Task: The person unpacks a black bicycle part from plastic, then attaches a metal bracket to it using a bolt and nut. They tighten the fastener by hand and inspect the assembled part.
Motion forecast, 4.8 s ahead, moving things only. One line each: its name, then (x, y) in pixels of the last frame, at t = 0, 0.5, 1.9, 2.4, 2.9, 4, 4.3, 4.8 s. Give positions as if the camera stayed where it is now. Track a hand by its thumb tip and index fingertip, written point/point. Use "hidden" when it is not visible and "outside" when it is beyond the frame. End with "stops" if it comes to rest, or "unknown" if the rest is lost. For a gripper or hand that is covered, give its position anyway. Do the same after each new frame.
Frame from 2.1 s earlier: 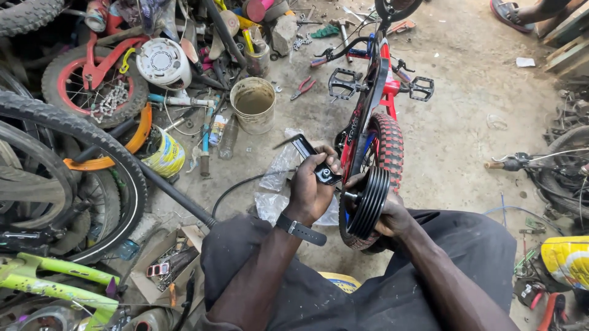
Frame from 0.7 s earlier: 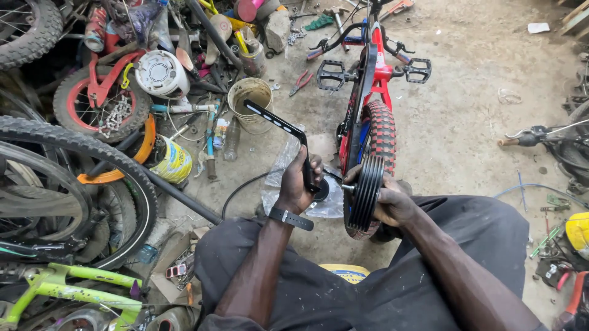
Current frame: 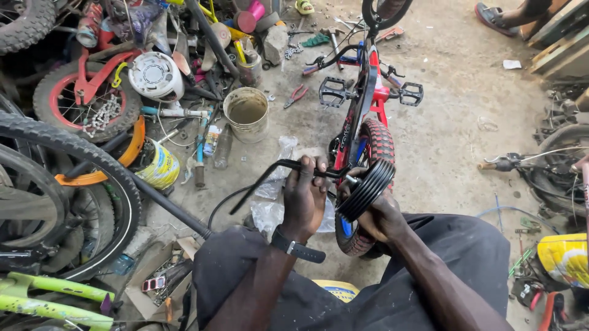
black plastic training wheel: (367, 190) (368, 192) (391, 168) (399, 168) stops
bent black metal bracket: (281, 165) (285, 166) (354, 117) (359, 117) (354, 124) (347, 129) (351, 131) (355, 129)
silver axle bolt: (351, 179) (349, 181) (385, 163) (392, 164) (390, 167) (388, 169) (393, 170) (394, 173)
silver axle bolt: hidden hidden hidden hidden (357, 208) (416, 218) (424, 211) (426, 210)
left hand: (304, 156)/(312, 167) (316, 164)/(318, 169) (384, 155)/(382, 151) (388, 157)/(386, 157) (385, 161)/(386, 160) (379, 164)/(375, 165) (386, 165)/(389, 150) (393, 166)/(392, 148)
right hand: (354, 213)/(338, 180) (338, 208)/(333, 173) (399, 174)/(411, 147) (390, 198)/(380, 192) (350, 194)/(362, 191) (412, 209)/(398, 182) (430, 197)/(404, 175) (429, 198)/(406, 175)

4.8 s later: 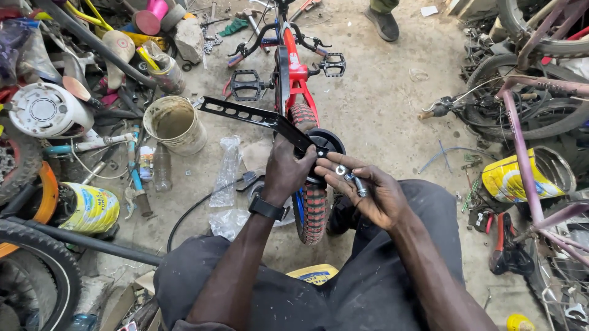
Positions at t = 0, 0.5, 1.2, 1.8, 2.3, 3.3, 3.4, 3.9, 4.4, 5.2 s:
black plastic training wheel: (324, 150) (317, 153) (316, 151) (316, 161) (301, 160) (294, 157) (293, 158) (287, 159) stops
bent black metal bracket: (267, 119) (261, 117) (261, 116) (258, 119) (246, 132) (235, 137) (234, 137) (233, 139) (230, 138) (226, 137)
silver axle bolt: (320, 154) (314, 153) (314, 153) (312, 159) (293, 151) hidden hidden hidden hidden hidden
silver axle bolt: (358, 185) (359, 188) (359, 180) (370, 180) hidden hidden hidden (335, 179) (334, 181) (333, 184)
small silver nut: (341, 170) (344, 169) (341, 164) (354, 153) hidden hidden hidden (319, 164) (317, 165) (315, 170)
left hand: (317, 147)/(312, 128) (307, 151)/(310, 127) (308, 151)/(310, 126) (305, 154)/(310, 131) (288, 149)/(290, 141) (278, 150)/(279, 143) (278, 150)/(277, 144) (273, 155)/(272, 148) stops
right hand: (357, 173)/(332, 153) (345, 183)/(334, 151) (348, 179)/(331, 149) (355, 155)/(344, 146) (357, 155)/(343, 150) (327, 160)/(316, 156) (326, 160)/(314, 155) (329, 162)/(309, 159) (327, 165)/(308, 161) (324, 168)/(309, 164)

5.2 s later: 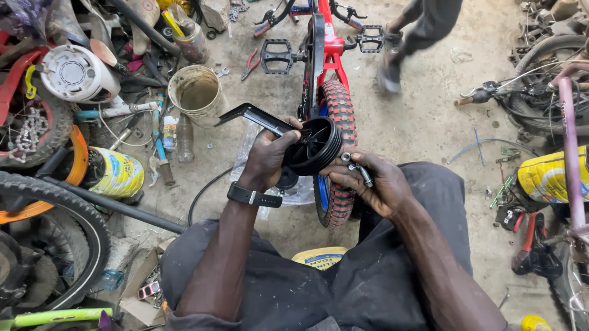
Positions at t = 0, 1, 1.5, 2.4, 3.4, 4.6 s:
black plastic training wheel: (314, 146) (303, 156) (304, 173) (311, 177) (308, 174) (244, 158)
bent black metal bracket: (255, 114) (232, 127) (237, 135) (243, 140) (242, 138) (165, 140)
small silver nut: (346, 157) hidden hidden (314, 171) (311, 171) (242, 156)
left hand: (298, 138)/(297, 129) (281, 133)/(282, 128) (291, 146)/(294, 141) (297, 151)/(302, 148) (296, 150)/(299, 146) (222, 142)/(221, 134)
right hand: (356, 156)/(339, 151) (358, 148)/(353, 150) (335, 156)/(328, 157) (319, 170)/(322, 166) (315, 171)/(319, 166) (288, 204)/(280, 201)

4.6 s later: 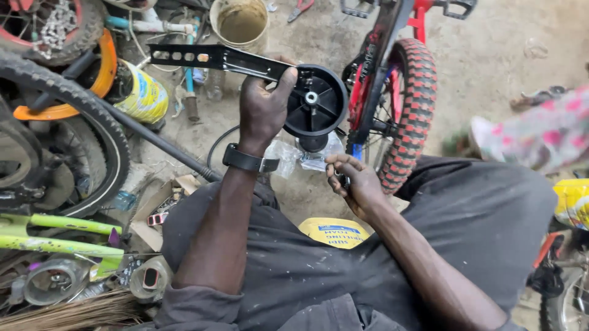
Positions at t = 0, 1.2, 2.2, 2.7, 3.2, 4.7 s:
black plastic training wheel: (313, 100) (261, 81) (268, 87) (265, 89) (295, 101) (321, 105)
bent black metal bracket: (230, 60) (181, 64) (187, 58) (172, 52) (217, 44) (276, 93)
silver axle bolt: hidden hidden hidden (325, 62) (317, 86) (364, 72)
small silver nut: (311, 97) (258, 82) (266, 84) (263, 84) (298, 94) hidden
left hand: (293, 76)/(293, 66) (243, 65)/(243, 56) (248, 60)/(251, 59) (239, 61)/(241, 55) (278, 73)/(280, 70) (292, 98)/(298, 95)
right hand: (336, 164)/(327, 159) (304, 155)/(306, 155) (295, 168)/(302, 164) (318, 65)/(316, 60) (294, 101)/(299, 87) (346, 64)/(345, 70)

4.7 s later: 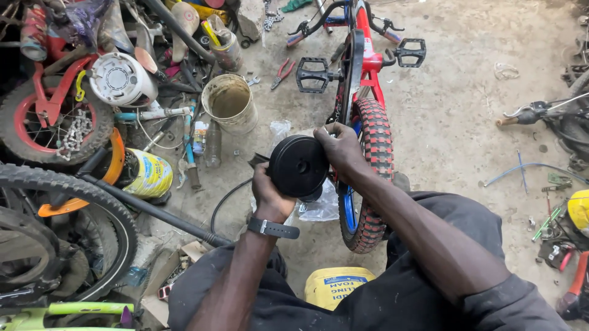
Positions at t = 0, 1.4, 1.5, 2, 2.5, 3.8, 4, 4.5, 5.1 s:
black plastic training wheel: (299, 166) (292, 178) (292, 177) (291, 175) (290, 174) (280, 171) (280, 172) (280, 160) (289, 159)
bent black metal bracket: (259, 161) (253, 170) (252, 168) (249, 169) (247, 167) (240, 154) (238, 158) (228, 155) (193, 151)
silver axle bolt: (331, 135) (297, 160) (294, 164) (286, 172) (288, 172) (279, 172) (277, 173) hidden hidden
left hand: (273, 163)/(278, 159) (263, 174)/(268, 168) (263, 174)/(268, 169) (262, 172)/(267, 167) (260, 170)/(266, 167) (253, 159)/(259, 160) (251, 162)/(255, 162) stops
right hand: (314, 131)/(315, 135) (308, 162)/(293, 155) (301, 167)/(293, 159) (299, 173)/(289, 168) (292, 180)/(288, 175) (291, 186)/(277, 176) (289, 181)/(279, 175) (288, 165)/(290, 159) (299, 163)/(306, 167)

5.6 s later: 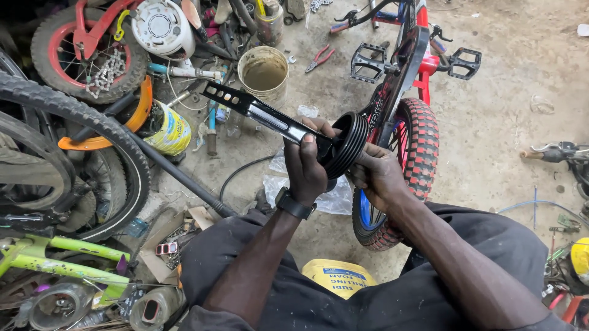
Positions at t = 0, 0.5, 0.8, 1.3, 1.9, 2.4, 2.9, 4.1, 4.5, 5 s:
black plastic training wheel: (346, 145) (344, 146) (341, 146) (336, 141) (335, 145) (336, 148) (339, 154) (357, 141) (274, 192) (171, 328)
bent black metal bracket: (260, 112) (260, 110) (263, 108) (258, 110) (255, 113) (259, 113) (259, 110) (283, 121) (186, 203) outside
silver axle bolt: hidden hidden hidden (331, 140) (331, 146) (332, 148) (335, 154) (349, 138) (261, 195) outside
silver axle bolt: hidden hidden hidden hidden hidden hidden hidden hidden (347, 172) (238, 286)
left hand: (306, 136)/(313, 130) (304, 133)/(311, 124) (305, 131)/(312, 123) (302, 132)/(314, 124) (307, 121)/(310, 101) (320, 125)/(326, 108) (322, 132)/(331, 110) (334, 130)/(335, 109) (245, 184)/(243, 155) outside/(125, 305)
right hand: (351, 149)/(356, 158) (349, 150)/(354, 159) (355, 148)/(360, 157) (355, 145)/(357, 155) (357, 151)/(355, 159) (363, 152)/(359, 160) (371, 152)/(363, 161) (396, 129)/(386, 145) (345, 157)/(327, 154) (205, 270)/(195, 269)

